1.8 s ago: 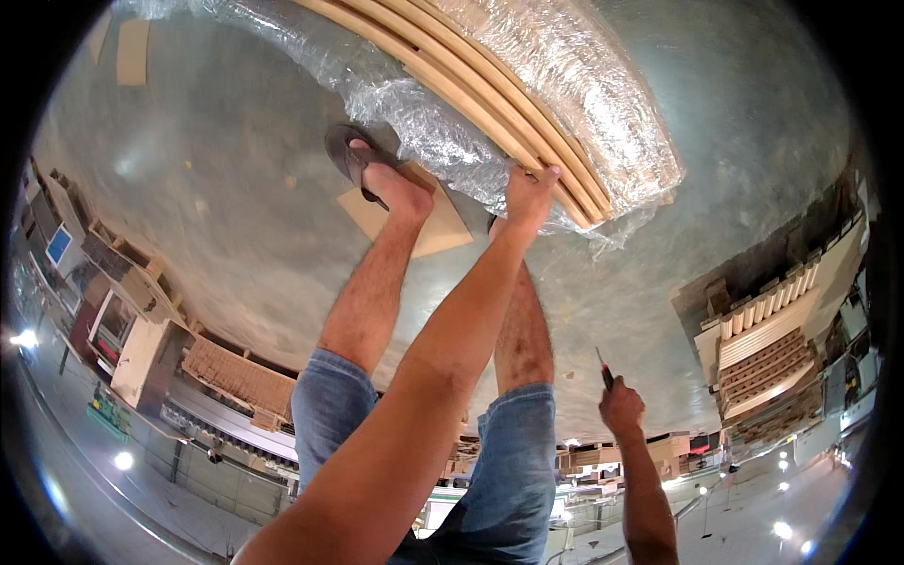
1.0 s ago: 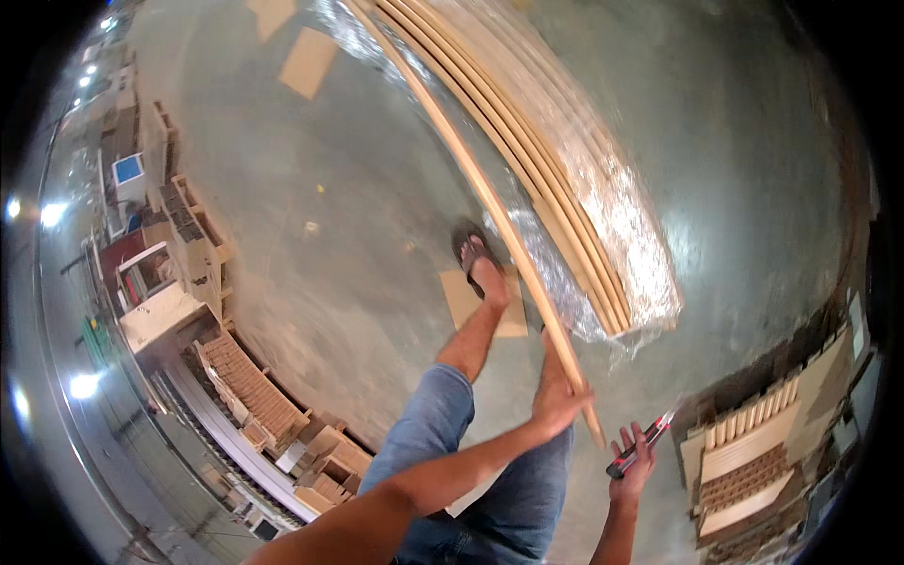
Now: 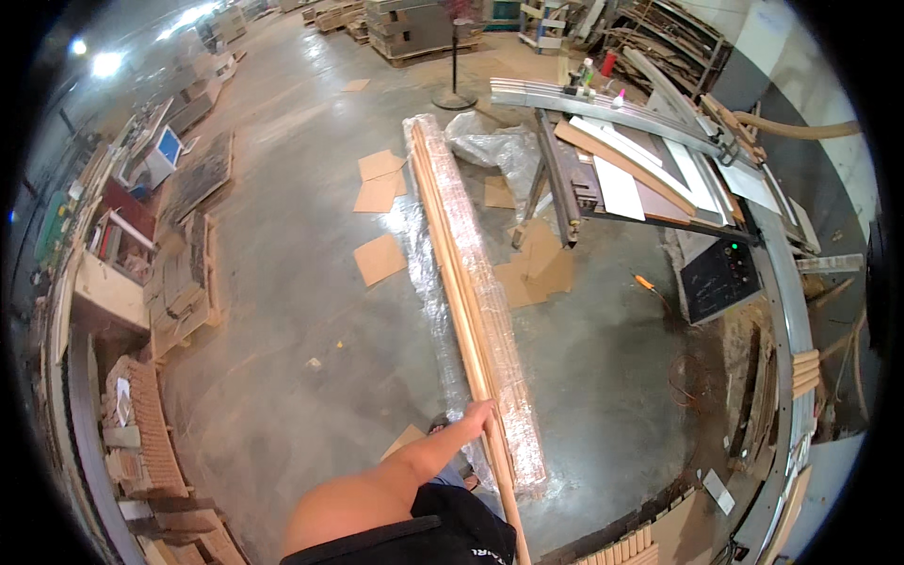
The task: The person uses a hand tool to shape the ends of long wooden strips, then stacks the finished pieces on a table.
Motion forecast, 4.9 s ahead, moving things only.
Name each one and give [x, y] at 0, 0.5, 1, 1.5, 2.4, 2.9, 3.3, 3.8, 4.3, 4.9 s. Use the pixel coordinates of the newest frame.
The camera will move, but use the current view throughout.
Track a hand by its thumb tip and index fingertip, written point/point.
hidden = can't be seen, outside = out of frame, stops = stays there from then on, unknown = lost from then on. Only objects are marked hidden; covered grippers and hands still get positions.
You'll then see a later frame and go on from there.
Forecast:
long wooden strip: [473, 367] [436, 374] [440, 402] [480, 439] [583, 373] [630, 328] [649, 315] [651, 283] [643, 257] [633, 265]
red and black utility knife: outside outside outside outside [745, 528] [798, 454] [825, 397] [802, 301] [762, 216] [715, 187]
left hand: [494, 401]/[494, 406] [461, 373]/[456, 384] [459, 365]/[454, 381] [524, 424]/[520, 439] [697, 353]/[692, 375] [726, 310]/[725, 326] [737, 279]/[736, 292] [704, 252]/[707, 255] [708, 224]/[708, 236] [723, 217]/[719, 229]
right hand: outside outside outside outside [731, 534]/[734, 538] [795, 452]/[798, 456] [817, 397]/[815, 402] [793, 316]/[792, 318] [754, 219]/[754, 233] [713, 193]/[705, 193]

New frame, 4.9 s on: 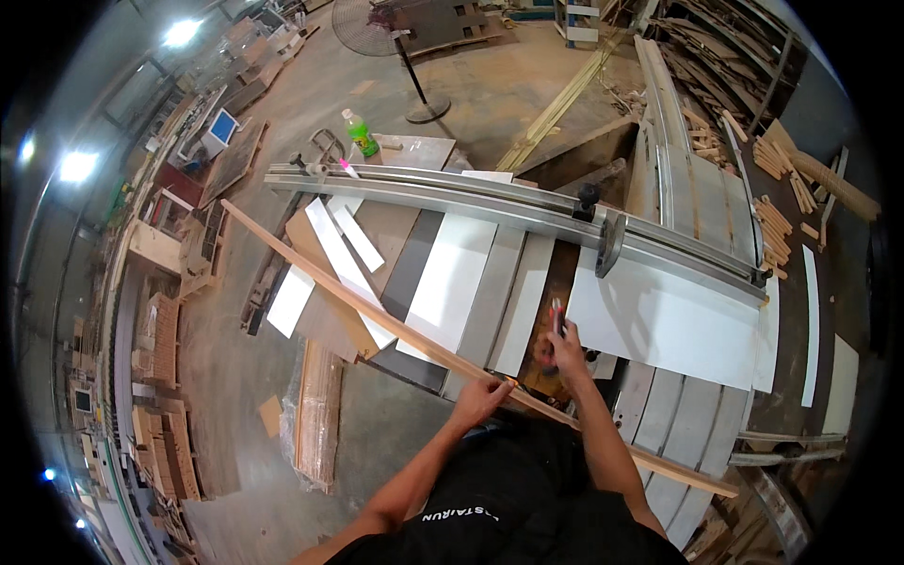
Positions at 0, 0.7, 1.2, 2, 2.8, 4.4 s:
long wooden strip: [452, 362] [488, 366] [544, 322] [560, 312] stops
red and black utility knife: [558, 321] [515, 291] stops
long white laminate strip: [347, 270] [347, 270] [347, 270] [347, 270] [371, 307] [807, 364]
sliding saw table with metal fence: [494, 290] [494, 290] [494, 290] [494, 290] [494, 290] [502, 258]
left hand: [511, 384]/[503, 395] [514, 397]/[519, 382] [528, 306]/[497, 318] [496, 334]/[484, 313] [438, 355]/[414, 360] [608, 225]/[603, 222]
right hand: [550, 328]/[554, 318] [695, 446]/[706, 448] [723, 369]/[716, 371] [702, 390]/[714, 392] [542, 369]/[548, 354] [778, 462]/[803, 440]

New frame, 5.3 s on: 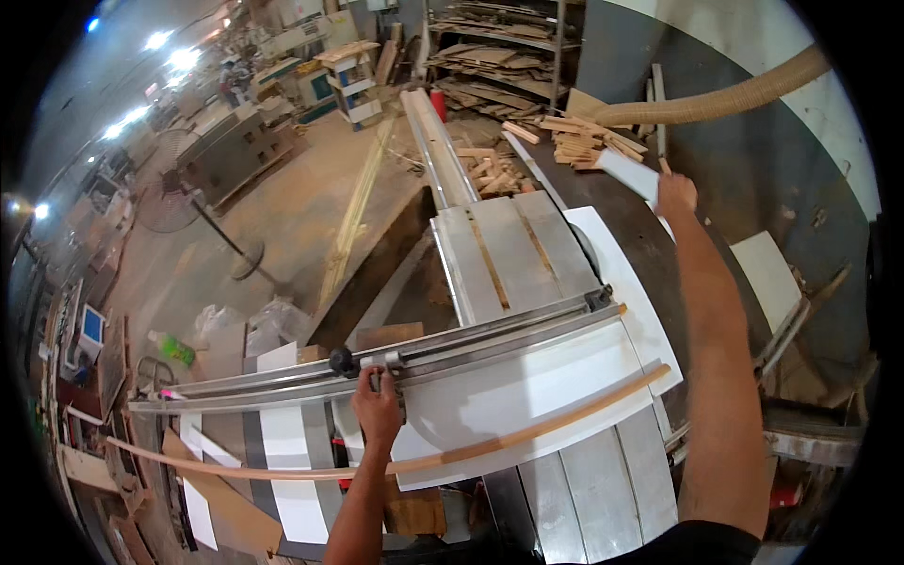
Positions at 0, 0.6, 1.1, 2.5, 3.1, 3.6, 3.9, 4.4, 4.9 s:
long wooden strip: [395, 468] [395, 468] [395, 468] [319, 460] [351, 463] [359, 434] [362, 428] [373, 425] [371, 428]
long white laminate strip: [631, 175] [653, 206] [478, 415] [236, 426] stops
metal flip stop: [388, 384] [388, 384] [388, 384] [388, 384] [388, 384] [381, 390] [358, 353] [371, 323] [371, 323]
sliding saw table with metal fence: [316, 435] [318, 440] [319, 454] stops
left hand: [383, 375]/[379, 372] [393, 367]/[388, 365] [410, 448]/[394, 430] [311, 521]/[310, 514] [396, 458]/[377, 453] [394, 417]/[381, 411] [353, 370]/[346, 361] [411, 426]/[399, 402] [388, 431]/[378, 418]
right hand: [662, 208]/[666, 192] [712, 280]/[725, 232] [651, 479]/[661, 425] [434, 446]/[444, 428] [572, 419]/[598, 403] [558, 368]/[591, 370] [553, 365]/[590, 367] [551, 362]/[582, 364] [558, 363]/[584, 358]

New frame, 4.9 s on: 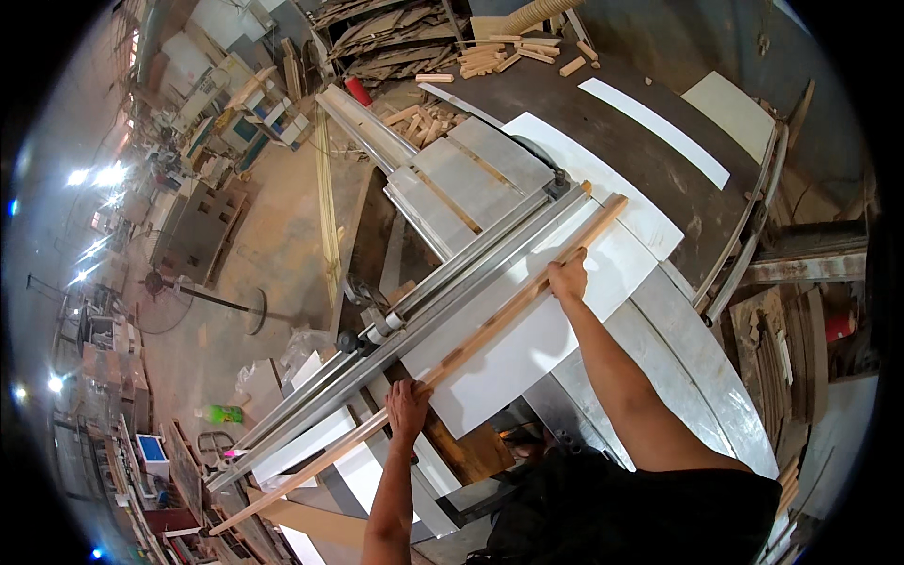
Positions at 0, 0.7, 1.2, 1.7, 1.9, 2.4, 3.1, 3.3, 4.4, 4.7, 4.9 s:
long wooden strip: [412, 395] [388, 399] [362, 424] [365, 422] [384, 408] [374, 410] [364, 417] [365, 415] [379, 379] [395, 369] [402, 363]
long white laminate strip: [302, 446] [302, 446] [302, 446] [302, 446] [300, 447] [304, 434] [347, 518] stops
left hand: [428, 392]/[414, 384] [411, 393]/[377, 363] [396, 409]/[376, 402] [385, 407]/[376, 408] [344, 412]/[339, 419] [318, 420]/[325, 422] [372, 501]/[376, 509] [339, 465]/[330, 483] [360, 389]/[329, 388] [460, 335]/[434, 302] [463, 325]/[434, 296]
right hand: [556, 264]/[580, 250] [532, 253]/[553, 246] [546, 244]/[546, 253] [555, 237]/[553, 246] [561, 240]/[558, 246] [556, 240]/[558, 247] [555, 236]/[556, 246] [555, 235]/[557, 245] [544, 248]/[562, 240] [535, 252]/[562, 238] [535, 251]/[564, 239]

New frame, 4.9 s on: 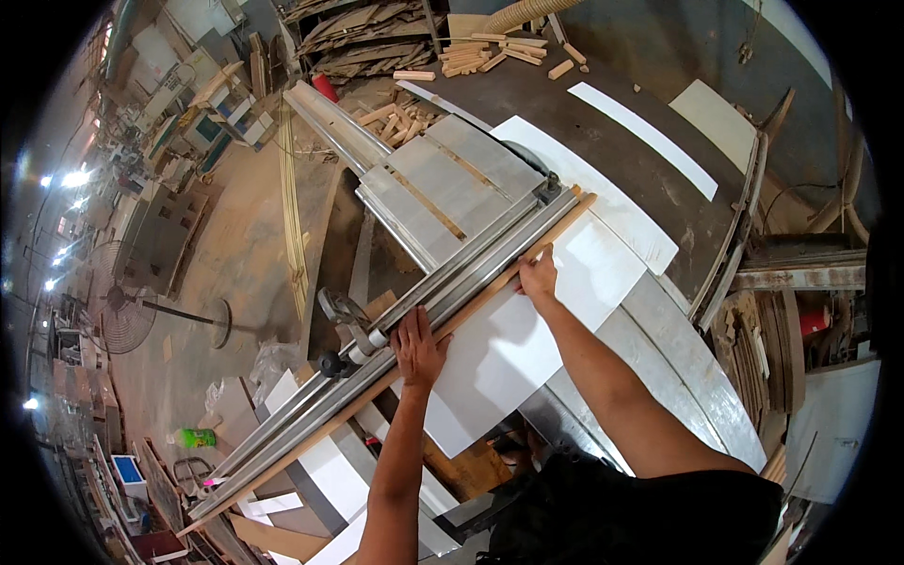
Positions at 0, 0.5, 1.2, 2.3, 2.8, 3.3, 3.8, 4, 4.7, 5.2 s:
long wooden strip: [388, 380] [393, 376] [391, 375] [390, 378] [389, 377] [383, 380] [382, 382] [382, 381] [375, 402] [332, 439]
sliding saw table with metal fence: [350, 446] [352, 444] [352, 445] [354, 447] [359, 451] [360, 454] [361, 456] [360, 457] [367, 465] [367, 465]
left hand: [450, 336]/[419, 307] [451, 336]/[420, 307] [450, 333]/[418, 307] [448, 332]/[417, 307] [447, 330]/[418, 306] [446, 326]/[419, 304] [447, 325]/[421, 303] [446, 327]/[418, 305] [435, 432]/[407, 428] [388, 457]/[371, 471]
right hand: [523, 257]/[552, 244] [524, 261]/[550, 245] [525, 257]/[554, 241] [523, 255]/[553, 239] [522, 253]/[552, 237] [522, 252]/[553, 234] [525, 252]/[554, 235] [521, 255]/[550, 237] [584, 217]/[602, 207] [597, 201]/[602, 201]

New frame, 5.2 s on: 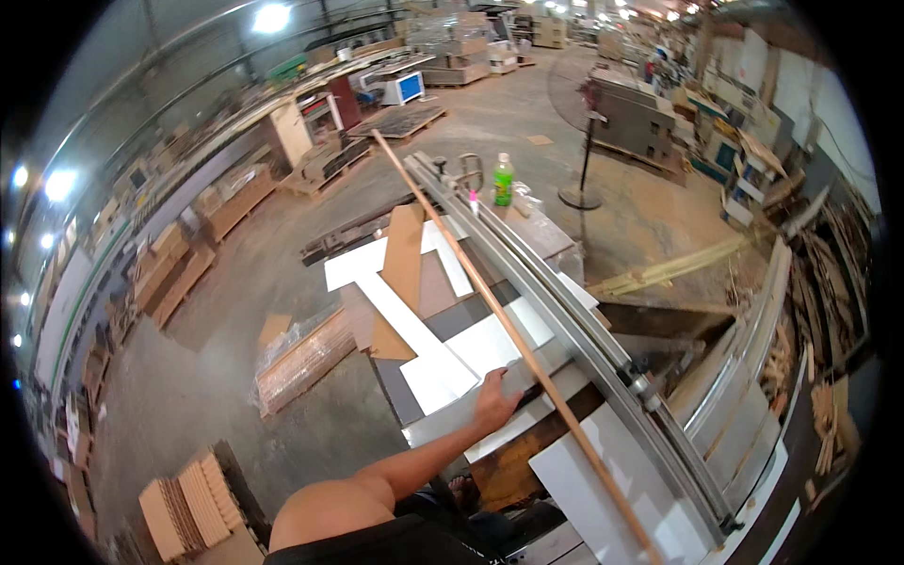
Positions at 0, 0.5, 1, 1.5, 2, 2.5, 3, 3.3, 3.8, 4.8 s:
long wooden strip: [501, 318] [488, 336] [470, 321] [461, 59] [688, 141] hidden [599, 536] [593, 555] outside [698, 555]
metal flip stop: [661, 363] [661, 363] [661, 363] [661, 363] [661, 363] [661, 363] [661, 363] [661, 363] [661, 363] [643, 373]
left hand: [523, 390]/[506, 369] [506, 345]/[513, 359] [454, 285]/[449, 312] [277, 22]/[295, 46] outside [696, 231]/[698, 198] [401, 305]/[403, 296] [438, 334]/[433, 327] [589, 518]/[602, 507] [621, 408]/[623, 396]

